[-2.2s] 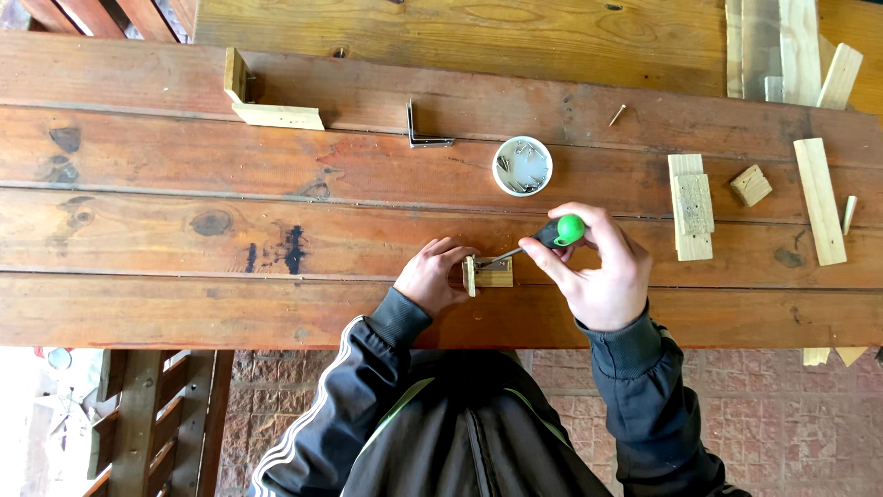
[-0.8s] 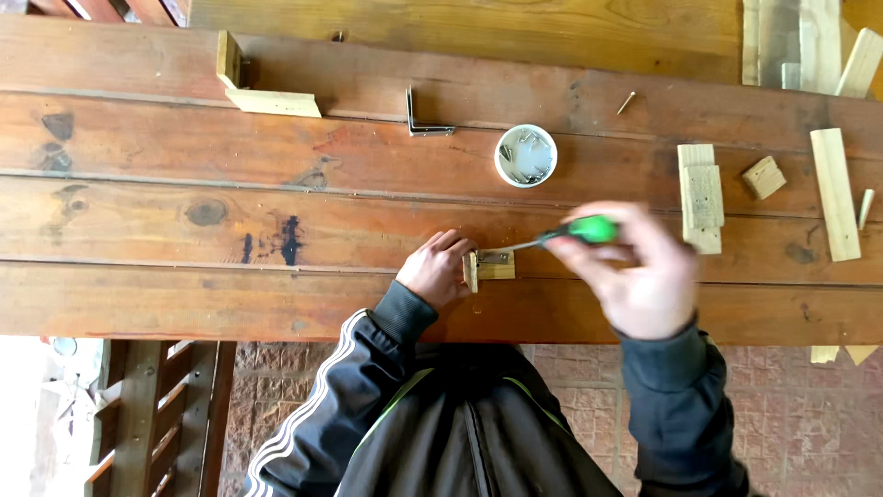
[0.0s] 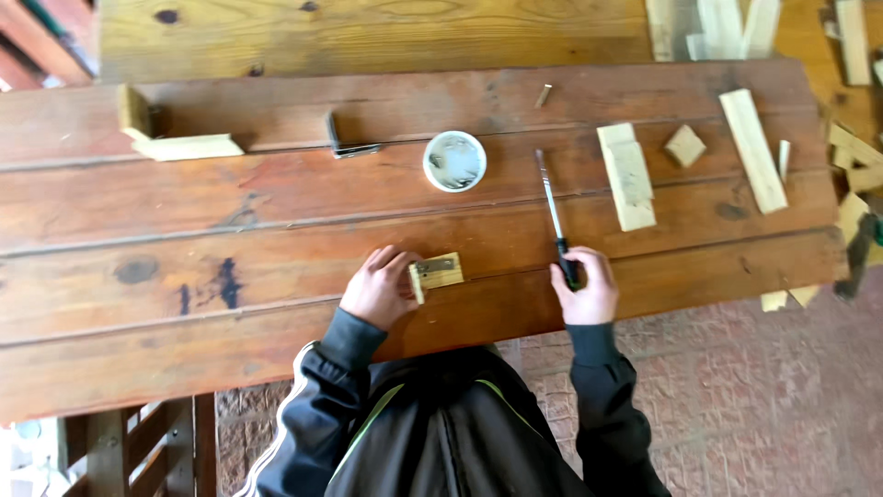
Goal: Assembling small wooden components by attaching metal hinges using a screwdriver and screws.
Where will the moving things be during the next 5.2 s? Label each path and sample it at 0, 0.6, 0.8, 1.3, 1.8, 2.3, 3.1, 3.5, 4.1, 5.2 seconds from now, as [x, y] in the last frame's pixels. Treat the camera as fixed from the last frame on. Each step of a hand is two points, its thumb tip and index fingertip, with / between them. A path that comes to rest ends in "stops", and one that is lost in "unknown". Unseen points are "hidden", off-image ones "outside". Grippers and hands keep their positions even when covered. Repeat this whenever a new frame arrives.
green and black screwdriver: [557, 225] [537, 220] [537, 220] [537, 220] [537, 220] [537, 220] [537, 220] [537, 220] [537, 220] [544, 277]
small metal screw: hidden hidden hidden [462, 226] [455, 248] [446, 256] [444, 256] [451, 257] [444, 258] [451, 263]
right hand: [553, 265]/[567, 257] [470, 170]/[473, 168] [473, 167]/[472, 170] [468, 229]/[469, 224] [458, 251]/[460, 249] [457, 261]/[453, 257] [447, 262]/[451, 257] [452, 274]/[447, 245] [449, 260]/[446, 256] [607, 247]/[611, 239]

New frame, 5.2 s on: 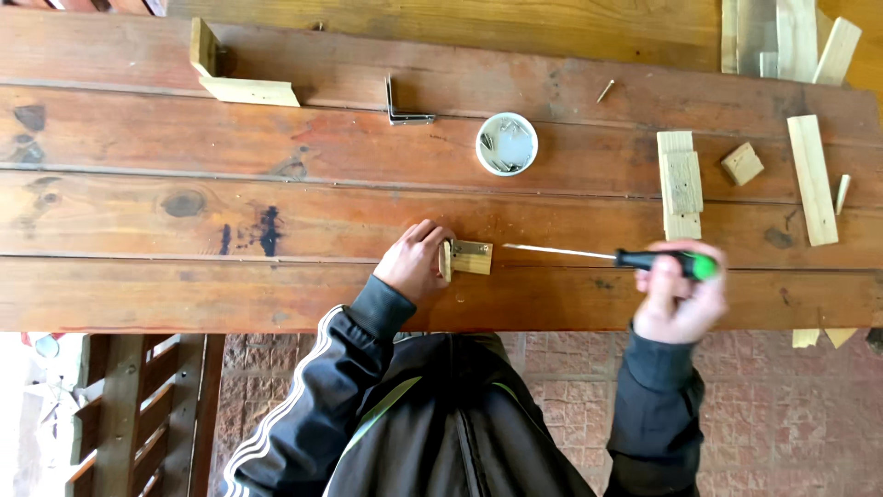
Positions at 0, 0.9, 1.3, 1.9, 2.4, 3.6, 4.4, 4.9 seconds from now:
green and black screwdriver: [614, 257] [573, 242] [565, 246] [550, 239] [540, 226] [555, 232] [547, 221] [540, 229]
right hand: [661, 247]/[665, 241] [600, 227]/[608, 220] [587, 237]/[596, 224] [560, 244]/[584, 216] [584, 233]/[567, 195] [575, 239]/[590, 193] [586, 231]/[582, 201] [590, 245]/[574, 209]

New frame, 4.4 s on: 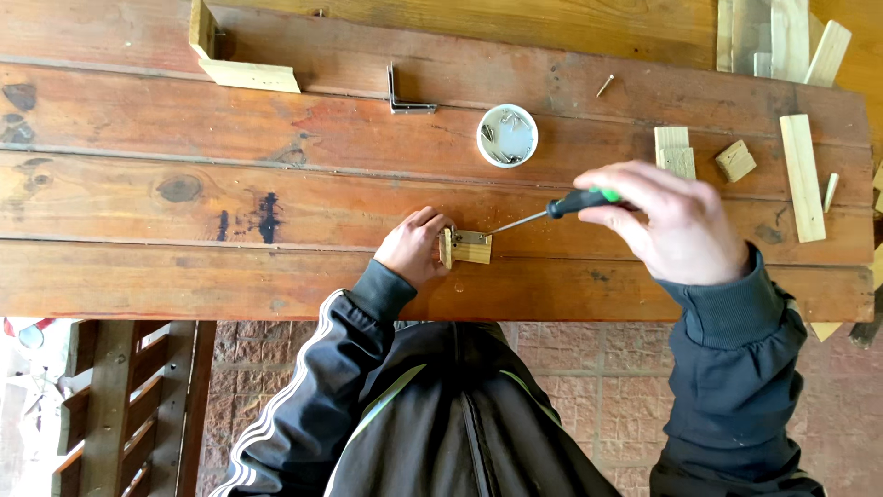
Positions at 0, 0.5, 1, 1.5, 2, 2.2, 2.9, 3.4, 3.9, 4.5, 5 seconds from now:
green and black screwdriver: [555, 210] [549, 216] [552, 215] [568, 226] [567, 239] [558, 238] stops
small L-shaped wooden assembly with metal bracket: [466, 247] [467, 247] [467, 245] [467, 248] [368, 214] [306, 204] [130, 104] [158, 118] [159, 118] [174, 114] [174, 114]
left hand: [443, 268]/[450, 228] [445, 267]/[450, 228] [443, 265]/[449, 228] [443, 272]/[446, 231] [372, 238]/[340, 194] [303, 221]/[272, 180] [120, 104]/[113, 102] [144, 115]/[139, 113] [141, 111]/[130, 113] [150, 114]/[135, 105] [348, 225]/[355, 211]
right hand: [593, 220]/[590, 189] [598, 233]/[583, 196] [593, 225]/[588, 191] [593, 237]/[602, 207] [597, 269]/[614, 249] [578, 277]/[596, 256] [583, 277]/[599, 255] [580, 275]/[593, 252] [579, 274]/[590, 252] [583, 277]/[601, 254] [678, 203]/[730, 192]

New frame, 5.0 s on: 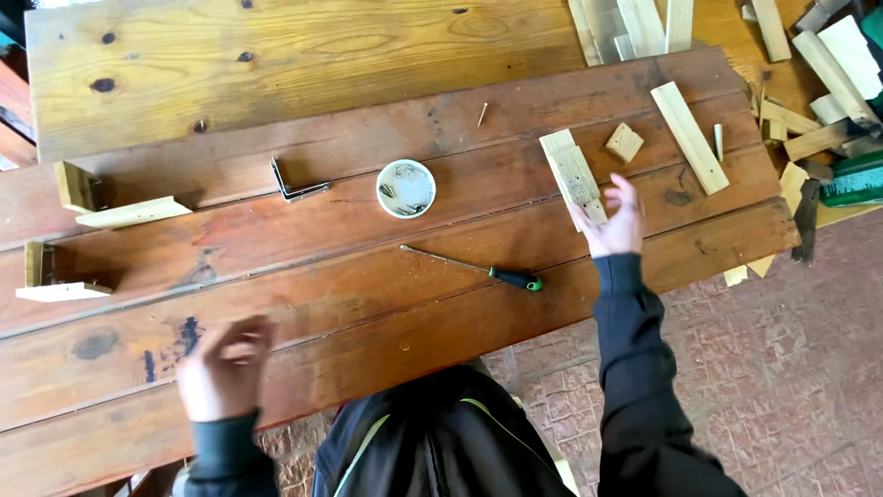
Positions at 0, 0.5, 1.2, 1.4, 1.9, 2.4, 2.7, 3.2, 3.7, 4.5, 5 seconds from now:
short wooden block with drilled holes: [577, 175] [576, 173] [401, 313] stops
metal L-bracket: [292, 185] [292, 185] [292, 185] [299, 189] [360, 307] [388, 321] [387, 325] [391, 325] stops
left hand: [264, 329]/[267, 315] [353, 326]/[343, 322] [322, 209]/[256, 149] [319, 206]/[260, 140] [371, 307]/[347, 262] [379, 327]/[385, 301] [369, 337]/[377, 304] [380, 332]/[365, 290] [380, 332]/[370, 289] [393, 337]/[377, 281] [401, 337]/[388, 289]
right hand: [571, 201]/[611, 177] [567, 194]/[597, 161] [422, 336]/[415, 304] [427, 332]/[420, 300] [425, 294]/[420, 284] [410, 322]/[409, 308] [402, 323]/[397, 320] [412, 327]/[408, 312] [409, 324]/[406, 315] [414, 209]/[420, 202] [417, 201]/[417, 203]

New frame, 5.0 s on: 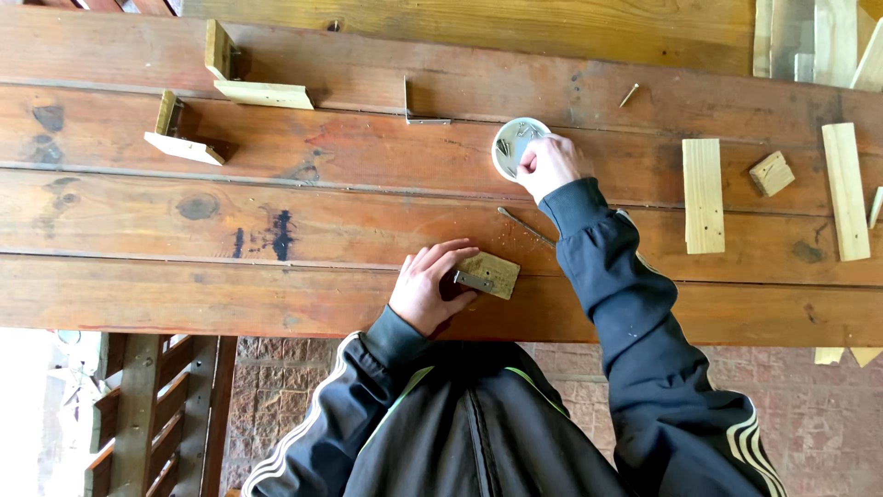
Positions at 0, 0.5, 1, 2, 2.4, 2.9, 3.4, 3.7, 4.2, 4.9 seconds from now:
green and black screwdriver: [542, 237] [542, 237] [542, 237] [542, 237] [542, 237] [542, 237] [542, 237] [542, 237] [542, 237] [599, 309]
small metal screw: hidden hidden [511, 203] [494, 276] [488, 278] [483, 280] [485, 281] [489, 280] [489, 280] hidden
left hand: [473, 299]/[477, 247] [478, 288]/[476, 276] [476, 287]/[474, 277] [476, 286]/[471, 276] [474, 289]/[472, 279] [476, 288]/[472, 278] [477, 289]/[473, 278] [480, 292]/[474, 279] [490, 290]/[487, 275] [492, 288]/[490, 281]
right hand: [524, 167]/[522, 169] [564, 212]/[566, 209] [523, 208]/[518, 200] [501, 272]/[503, 268] [500, 281]/[494, 276] [489, 283]/[486, 277] [495, 282]/[485, 274] [527, 276]/[518, 265] [595, 296]/[609, 260] [625, 316]/[642, 281]

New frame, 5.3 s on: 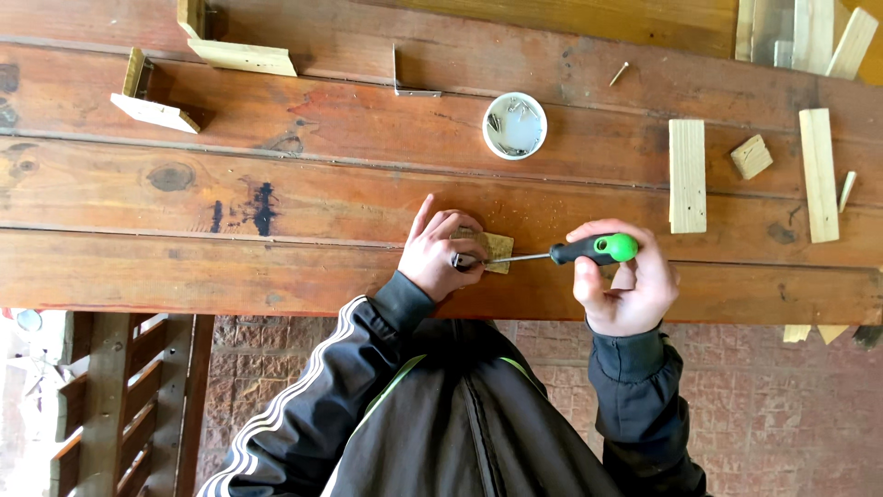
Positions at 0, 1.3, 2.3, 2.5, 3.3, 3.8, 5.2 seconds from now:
green and black screwdriver: [557, 254] [527, 257] [531, 268] [523, 265] [529, 255] [510, 269] [523, 268]
right hand: [565, 251]/[581, 220] [522, 259]/[541, 222] [542, 292]/[537, 243] [538, 287]/[525, 258] [552, 273]/[549, 231] [542, 293]/[521, 269] [554, 302]/[534, 266]

